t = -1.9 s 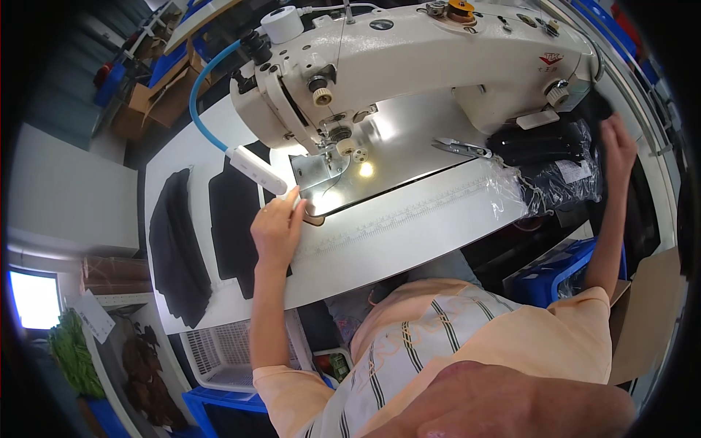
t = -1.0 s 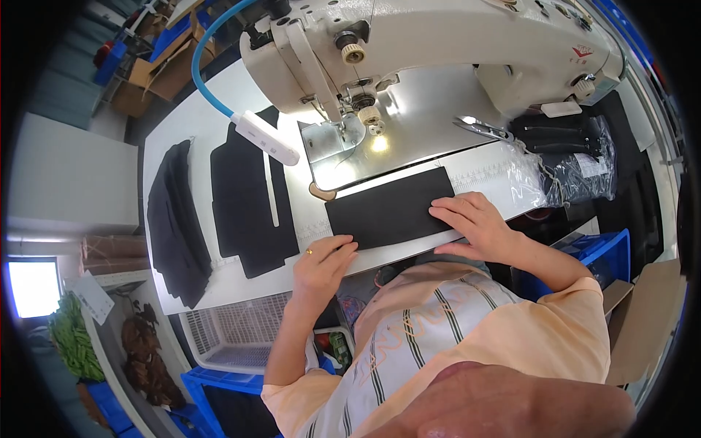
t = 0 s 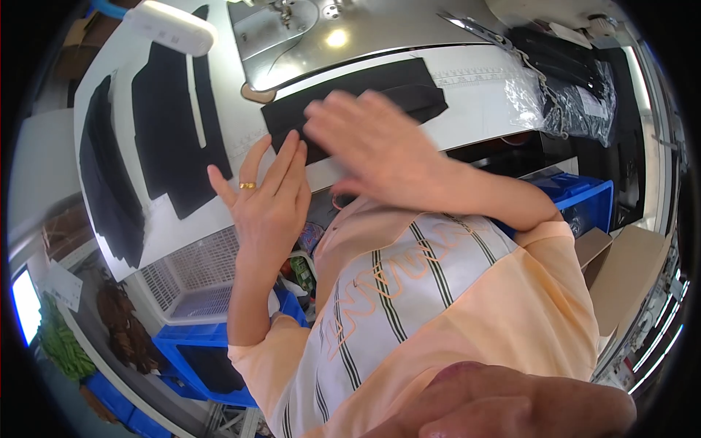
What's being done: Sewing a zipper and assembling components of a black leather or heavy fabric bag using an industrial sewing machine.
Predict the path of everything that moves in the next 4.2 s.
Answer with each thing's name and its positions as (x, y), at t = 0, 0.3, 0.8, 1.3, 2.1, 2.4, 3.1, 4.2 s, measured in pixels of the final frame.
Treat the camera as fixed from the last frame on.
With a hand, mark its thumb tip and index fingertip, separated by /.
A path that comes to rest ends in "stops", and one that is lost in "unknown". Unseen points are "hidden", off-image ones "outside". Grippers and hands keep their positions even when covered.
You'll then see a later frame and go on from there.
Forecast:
black rectangular fabric piece: (356, 104) (345, 108) (362, 142) (335, 118) (342, 115) (347, 114) (372, 119) (379, 117)
black zipper with metal teeth: hidden hidden hidden (544, 56) (544, 53) (583, 76) (344, 122) (358, 119)
left hand: (297, 172)/(297, 149) (305, 180)/(297, 150) (315, 153)/(289, 124) (302, 104)/(294, 66) (306, 100)/(298, 64) (311, 103)/(300, 73) (312, 105)/(309, 73) (316, 100)/(319, 68)
right hand: (356, 170)/(325, 116) (415, 165)/(406, 103) (432, 197)/(439, 190) (584, 81)/(581, 72) (581, 76)/(578, 68) (609, 91)/(597, 73) (354, 77)/(331, 72) (346, 74)/(334, 52)

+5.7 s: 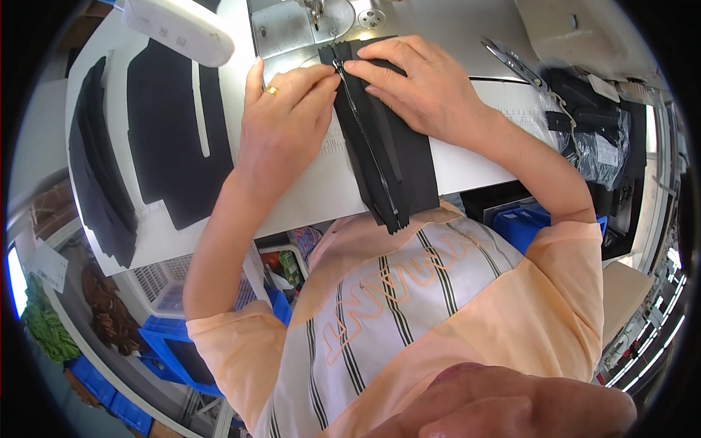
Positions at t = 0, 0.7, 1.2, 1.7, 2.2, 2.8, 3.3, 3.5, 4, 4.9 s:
black rectangular fabric piece: (396, 142) (391, 119) (393, 126) (392, 117) (399, 133) (399, 129) (399, 130) (418, 127) (424, 123) (426, 119)
black zipper with metal teeth: (365, 137) (361, 132) (363, 131) (359, 123) (360, 125) (361, 122) (362, 124) (387, 121) (394, 118) (398, 115)
left hand: (326, 99)/(334, 83) (333, 85)/(332, 61) (333, 83)/(334, 65) (328, 81)/(330, 58) (347, 112)/(332, 67) (347, 114)/(333, 67) (349, 112)/(333, 65) (321, 93)/(302, 54) (277, 35)/(261, 3) (288, 41)/(283, 2)
right hand: (373, 91)/(356, 69) (392, 212)/(379, 196) (397, 201)/(387, 194) (397, 199)/(386, 190) (358, 74)/(351, 50) (365, 106)/(355, 74) (370, 103)/(354, 71) (391, 101)/(383, 72) (398, 98)/(391, 68) (404, 90)/(396, 65)

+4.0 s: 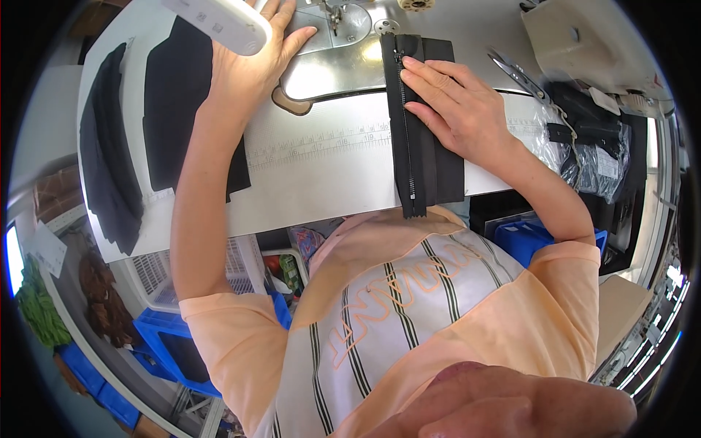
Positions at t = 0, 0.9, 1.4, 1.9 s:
left hand: (302, 36)/(289, 4) (313, 42)/(311, 5) (346, 100)/(322, 82) (292, 10)/(278, 13)

